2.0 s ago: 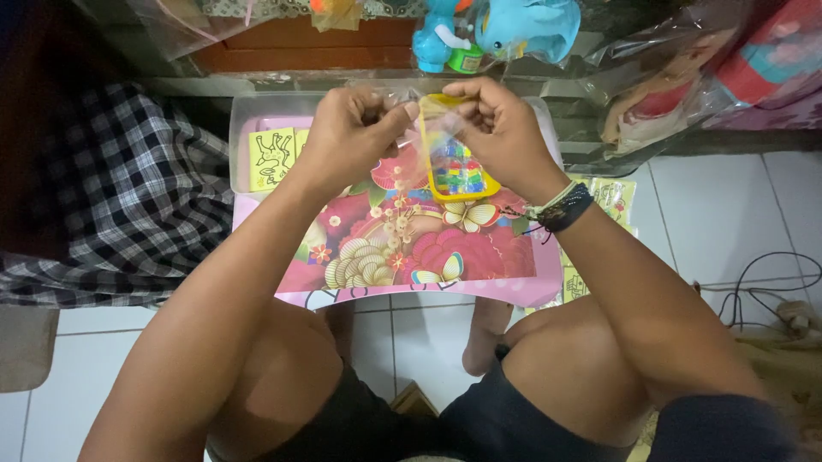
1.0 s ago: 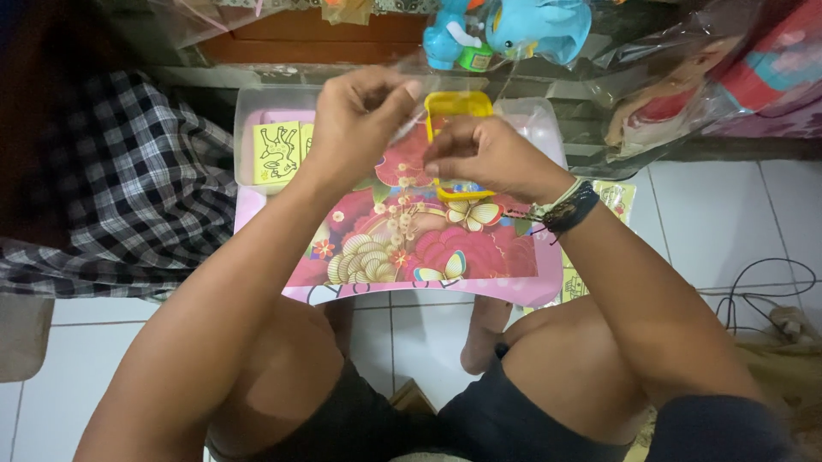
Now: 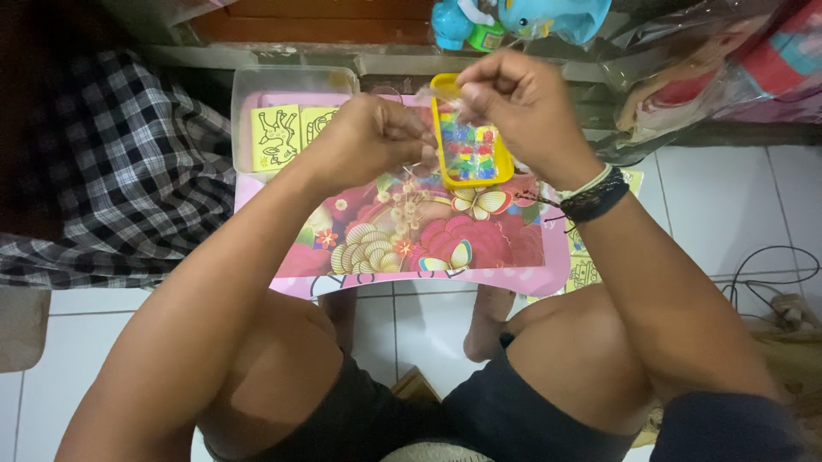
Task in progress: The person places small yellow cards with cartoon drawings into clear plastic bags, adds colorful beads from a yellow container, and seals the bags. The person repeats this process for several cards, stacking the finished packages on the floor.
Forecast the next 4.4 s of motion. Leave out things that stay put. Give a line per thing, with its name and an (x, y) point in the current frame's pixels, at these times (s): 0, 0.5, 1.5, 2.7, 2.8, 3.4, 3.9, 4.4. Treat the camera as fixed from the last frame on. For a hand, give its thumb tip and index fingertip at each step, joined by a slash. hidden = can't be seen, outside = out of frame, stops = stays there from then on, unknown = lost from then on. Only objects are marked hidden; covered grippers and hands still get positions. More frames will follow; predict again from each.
clear plastic bag: (437, 122) (408, 121) (373, 121) (246, 130) (246, 131) (297, 125) (414, 132) (422, 139)
yellow deer card: (275, 137) (275, 137) (275, 137) (275, 137) (268, 141) (380, 27) (464, 51) (483, 84)
left hand: (438, 152)/(432, 166) (426, 148)/(391, 154) (350, 148)/(368, 128) (214, 165)/(229, 152) (217, 165)/(227, 152) (283, 150)/(284, 133) (394, 152)/(403, 141) (405, 129)/(423, 21)
right hand: (464, 89)/(461, 85) (437, 118)/(437, 102) (380, 146)/(398, 157) (311, 128)/(288, 110) (298, 121)/(289, 113) (431, 11)/(447, 27) (500, 60)/(516, 72) (509, 85)/(530, 91)

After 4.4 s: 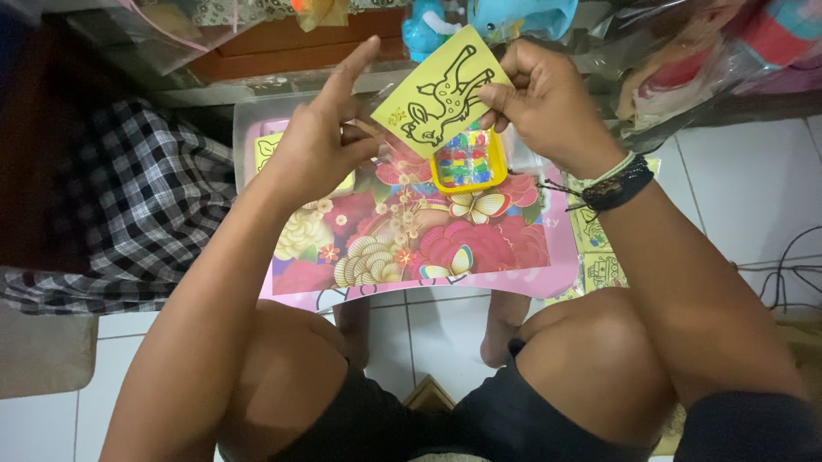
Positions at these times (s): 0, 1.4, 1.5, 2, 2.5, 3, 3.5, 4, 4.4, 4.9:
clear plastic bag: (392, 151) (377, 138) (378, 139) (384, 168) (371, 171) (374, 168) (411, 179) (408, 178) (392, 182) (360, 153)
yellow deer card: (441, 92) (356, 175) (361, 175) (382, 178) (370, 181) (371, 179) (408, 194) (405, 195) (383, 198) (350, 165)
small packet of colorful beads: hidden hidden hidden hidden hidden (461, 128) (431, 115) (430, 135) (411, 155) (370, 184)
left hand: (376, 143)/(376, 41) (383, 125)/(374, 66) (384, 126)/(370, 57) (383, 160)/(388, 132) (343, 160)/(365, 151) (355, 154)/(364, 138) (399, 161)/(402, 160) (392, 163)/(398, 157) (389, 162)/(393, 159) (350, 135)/(350, 125)
right hand: (478, 89)/(498, 92) (402, 161)/(399, 135) (407, 143)/(404, 143) (423, 112)/(429, 117) (465, 172)/(441, 153) (478, 129)/(474, 141) (436, 103)/(441, 103) (431, 118)/(434, 122) (421, 144)/(422, 149) (424, 85)/(416, 85)

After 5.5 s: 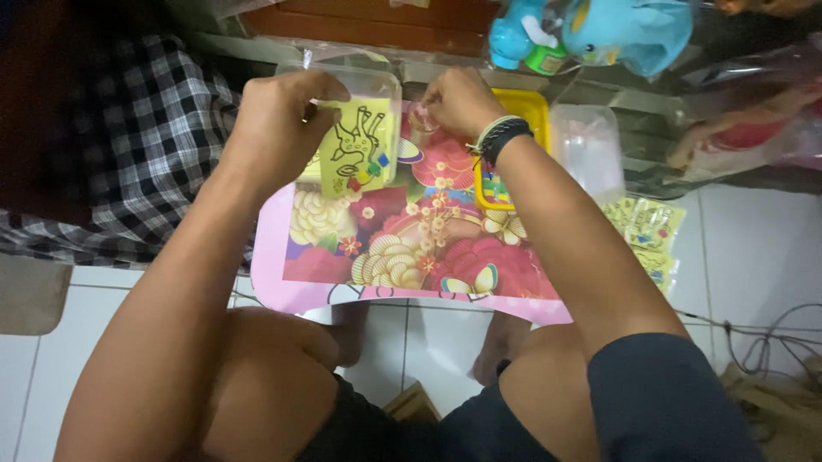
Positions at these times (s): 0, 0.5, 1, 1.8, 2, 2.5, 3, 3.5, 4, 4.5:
clear plastic bag: (356, 132) (371, 124) (366, 132) (394, 134) (405, 131) (504, 137) (524, 171) (518, 163) (532, 125) (529, 132)
yellow deer card: (356, 146) (370, 137) (365, 144) (392, 148) (402, 145) (498, 154) (520, 182) (512, 173) (526, 148) (519, 155)
small packet of colorful beads: (367, 172) (382, 162) (378, 170) (404, 174) (414, 169) (499, 187) (534, 211) (526, 199) (537, 178) (514, 193)
small thin stick: hidden hidden hidden hidden (425, 88) (573, 57) (539, 131) hidden hidden hidden
left hand: (329, 110)/(343, 97) (349, 105)/(358, 93) (338, 111)/(352, 97) (374, 114)/(376, 103) (379, 109)/(385, 101) (484, 116)/(496, 115) (512, 145)/(518, 136) (513, 142)/(513, 126) (529, 113)/(512, 108) (523, 87)/outside
right hand: (433, 107)/(424, 111) (407, 115)/(424, 126) (417, 105)/(421, 109) (415, 99)/(414, 93) (422, 79)/(419, 85) (583, 20)/(578, 51) (549, 125)/(544, 135) (553, 135)/(544, 122) (586, 119)/(616, 37) (597, 96)/(568, 107)

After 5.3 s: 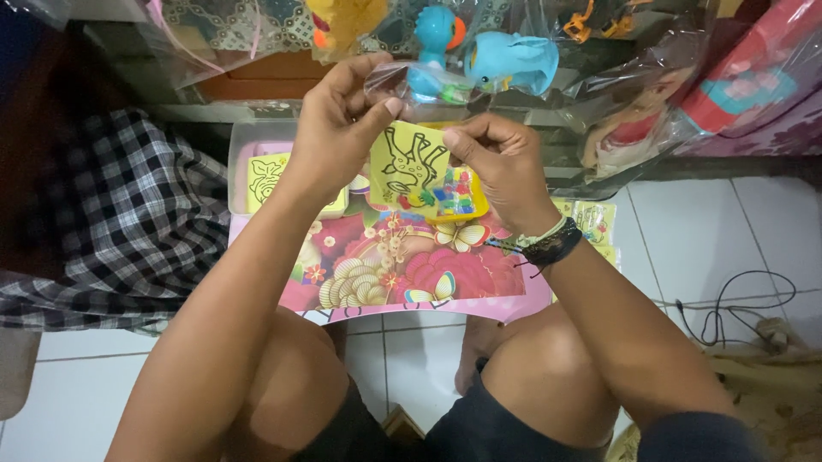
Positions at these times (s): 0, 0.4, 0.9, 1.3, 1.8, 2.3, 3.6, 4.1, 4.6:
clear plastic bag: (411, 144) (419, 142) (401, 152) (379, 153) (407, 151) (429, 164) (629, 263) (599, 314) (589, 307)
yellow deer card: (408, 164) (414, 163) (399, 171) (380, 163) (406, 154) (428, 166) (629, 263) (599, 314) (589, 307)
small packet of colorful beads: (421, 198) (425, 194) (412, 205) (397, 194) (422, 177) (441, 186) (619, 285) (596, 333) (590, 332)
left hand: (397, 102)/(389, 60) (396, 96)/(374, 34) (394, 132)/(413, 111) (385, 134)/(396, 102) (407, 138)/(411, 119) (419, 147)/(422, 130) unknown
right hand: (446, 137)/(449, 144) (468, 117)/(460, 124) (464, 116)/(455, 122) (434, 139)/(438, 113) (443, 140)/(444, 122) (462, 148)/(470, 150) (637, 272)/(648, 283) (616, 318)/(606, 316) (609, 305)/(614, 309)

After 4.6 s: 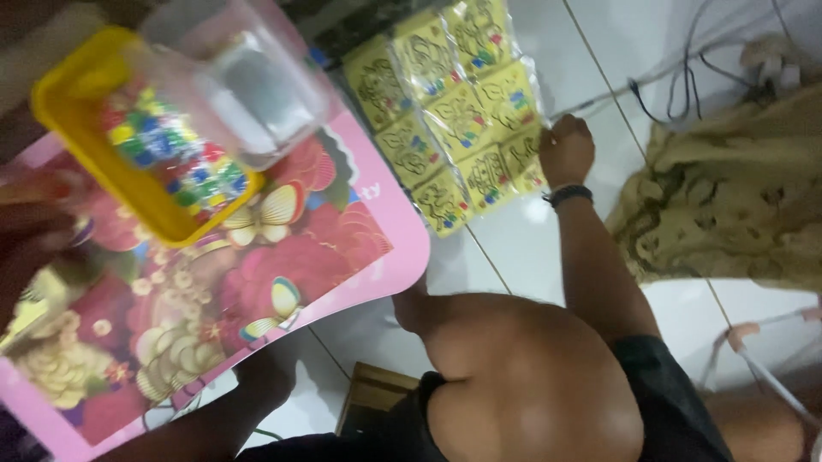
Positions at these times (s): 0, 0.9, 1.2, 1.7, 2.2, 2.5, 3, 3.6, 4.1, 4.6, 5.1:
clear plastic bag: hidden hidden hidden (244, 72) (217, 33) (61, 132) outside outside outside outside outside
right hand: (548, 131)/(555, 136) (197, 96)/(209, 86) (244, 25)/(259, 9) (245, 68)/(240, 71) outside/(207, 4) (28, 87)/(44, 102) outside outside outside outside outside

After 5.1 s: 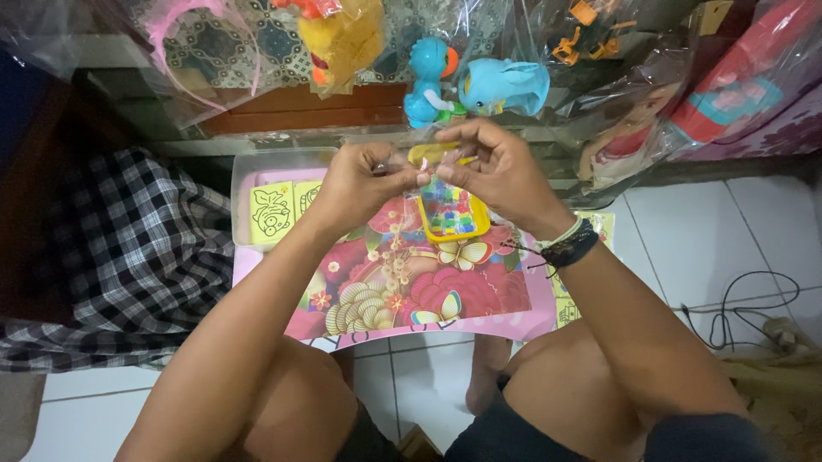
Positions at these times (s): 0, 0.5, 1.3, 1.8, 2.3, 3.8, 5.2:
clear plastic bag: (426, 173) (390, 197) (270, 171) (265, 168) (257, 165) (421, 195) (407, 157)
yellow fish card: (271, 212) (271, 212) (271, 212) (271, 212) (273, 208) (472, 125) (399, 191)
left hand: (429, 180)/(416, 181) (390, 188)/(399, 125) (255, 198)/(251, 182) (246, 194)/(239, 181) (242, 195)/(233, 178) (407, 193)/(413, 180) (413, 177)/(401, 109)
right hand: (437, 171)/(440, 138) (407, 180)/(418, 180) (312, 206)/(311, 193) (287, 221)/(290, 181) (297, 196)/(294, 184) (501, 123)/(503, 142) (422, 174)/(424, 157)

